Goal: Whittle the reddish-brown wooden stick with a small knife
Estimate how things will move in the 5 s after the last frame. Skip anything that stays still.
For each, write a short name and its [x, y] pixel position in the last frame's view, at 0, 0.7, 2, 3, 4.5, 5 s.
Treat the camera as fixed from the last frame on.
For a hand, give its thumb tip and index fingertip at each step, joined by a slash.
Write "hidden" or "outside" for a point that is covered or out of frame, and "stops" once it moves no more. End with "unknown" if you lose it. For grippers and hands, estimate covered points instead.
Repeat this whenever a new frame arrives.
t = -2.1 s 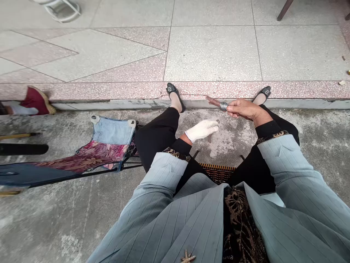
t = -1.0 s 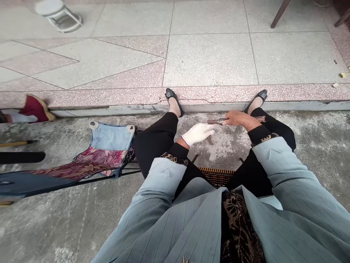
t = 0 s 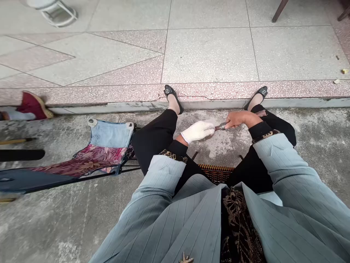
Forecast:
reddish-brown wooden stick with grey wrapping: [225, 126] [221, 106] [224, 133] [225, 132] [221, 105] [221, 132]
thin curved grey metal strip: [208, 137] [209, 139] [210, 138] [209, 139] [212, 142] [214, 142]
right hand: [224, 130]/[232, 128] [215, 109]/[224, 114] [221, 136]/[231, 135] [221, 133]/[233, 132] [217, 103]/[224, 112] [220, 131]/[227, 133]

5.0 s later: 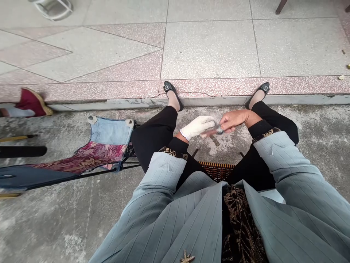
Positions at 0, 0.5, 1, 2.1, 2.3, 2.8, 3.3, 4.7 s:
reddish-brown wooden stick with grey wrapping: [221, 129] [222, 108] [222, 127] [220, 118] [220, 104] [224, 117] [219, 124] [224, 100]
thin curved grey metal strip: [214, 140] [212, 135] [213, 135] [209, 132] [211, 133] [207, 134] [204, 131] [207, 137]
left hand: [216, 124]/[214, 127] [215, 124]/[213, 129] [213, 121]/[211, 124] [214, 118]/[213, 122] [218, 122]/[216, 127] [217, 126]/[215, 130] [206, 115]/[207, 118] [219, 124]/[217, 128]
right hand: [221, 128]/[228, 130] [218, 110]/[228, 113] [220, 129]/[231, 130] [218, 119]/[224, 124] [217, 100]/[221, 111] [219, 118]/[230, 121] [216, 124]/[223, 130] [223, 103]/[227, 109]

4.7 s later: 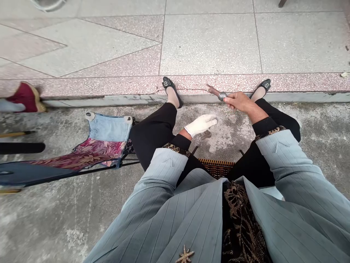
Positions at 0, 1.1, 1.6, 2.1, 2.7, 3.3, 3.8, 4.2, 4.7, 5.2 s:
reddish-brown wooden stick with grey wrapping: [224, 97] [226, 103] [223, 131] [230, 92] [222, 120] [227, 99] [222, 114] [223, 101] [222, 123] [223, 108]
left hand: [219, 121]/[217, 126] [220, 125]/[217, 129] [214, 119]/[213, 123] [220, 121]/[216, 127] [214, 118]/[213, 120] [217, 123]/[213, 127] [213, 117]/[213, 120] [216, 121]/[214, 126] [215, 119]/[216, 122] [217, 123]/[214, 127]
right hand: [223, 100]/[226, 106] [225, 106]/[230, 110] [225, 136]/[231, 133] [226, 96]/[230, 100] [223, 124]/[227, 125] [223, 102]/[232, 106] [219, 118]/[224, 121] [220, 104]/[227, 108] [222, 128]/[228, 128] [222, 110]/[228, 112]

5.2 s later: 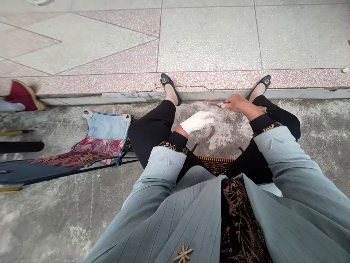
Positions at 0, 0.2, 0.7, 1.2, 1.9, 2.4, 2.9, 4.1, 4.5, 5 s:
reddish-brown wooden stick with grey wrapping: [222, 104] [223, 116] [227, 88] [220, 126] [224, 108] [225, 92] [224, 94] [222, 122] [222, 112] [225, 95]
thin curved grey metal strip: [209, 136] [208, 135] [210, 130] [200, 135] [207, 131] [211, 134] [210, 136] [199, 137] [195, 139] [201, 133]
left hand: [216, 120]/[213, 124] [213, 118]/[211, 123] [218, 117]/[215, 122] [213, 117]/[211, 119] [215, 119]/[213, 123] [218, 118]/[215, 123] [217, 123]/[215, 128] [210, 113]/[212, 116] [216, 121]/[216, 124] [215, 117]/[214, 119]
right hand: [221, 107]/[227, 109] [222, 119]/[229, 119] [225, 88]/[228, 95] [222, 129]/[230, 127] [222, 113]/[227, 112] [223, 94]/[226, 100] [220, 94]/[227, 99] [223, 125]/[225, 127] [222, 115]/[226, 116] [221, 96]/[226, 101]

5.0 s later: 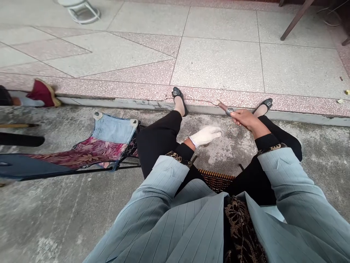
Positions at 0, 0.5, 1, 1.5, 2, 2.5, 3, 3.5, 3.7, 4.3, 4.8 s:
reddish-brown wooden stick with grey wrapping: [231, 113] [230, 126] [229, 135] [230, 113] [228, 125] [230, 116] [227, 119] [229, 123] [229, 145] [226, 120] [226, 136]
thin curved grey metal strip: [205, 146] [212, 142] [212, 144] [209, 144] [209, 147] [213, 148] [214, 143] [223, 140] [219, 140] [221, 141] [211, 143]
right hand: [227, 113]/[231, 118] [229, 128]/[230, 131] [228, 140]/[232, 140] [229, 115]/[233, 119] [226, 129]/[229, 131] [229, 118]/[234, 122] [226, 122]/[229, 125] [228, 126]/[234, 127] [229, 149]/[235, 147] [224, 123]/[229, 126] [228, 141]/[232, 141]

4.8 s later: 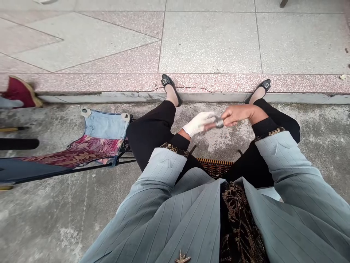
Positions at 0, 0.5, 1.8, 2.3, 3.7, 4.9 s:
reddish-brown wooden stick with grey wrapping: [221, 123] [224, 110] [220, 102] [227, 128] [222, 114] [224, 97]
left hand: [217, 119]/[216, 121] [215, 122]/[215, 125] [217, 120]/[215, 125] [217, 125]/[215, 128] [206, 107]/[206, 104] [217, 121]/[215, 124]
right hand: [223, 128]/[228, 128] [223, 115]/[228, 116] [218, 104]/[225, 109] [226, 133]/[232, 130] [223, 117]/[230, 117] [223, 98]/[228, 104]

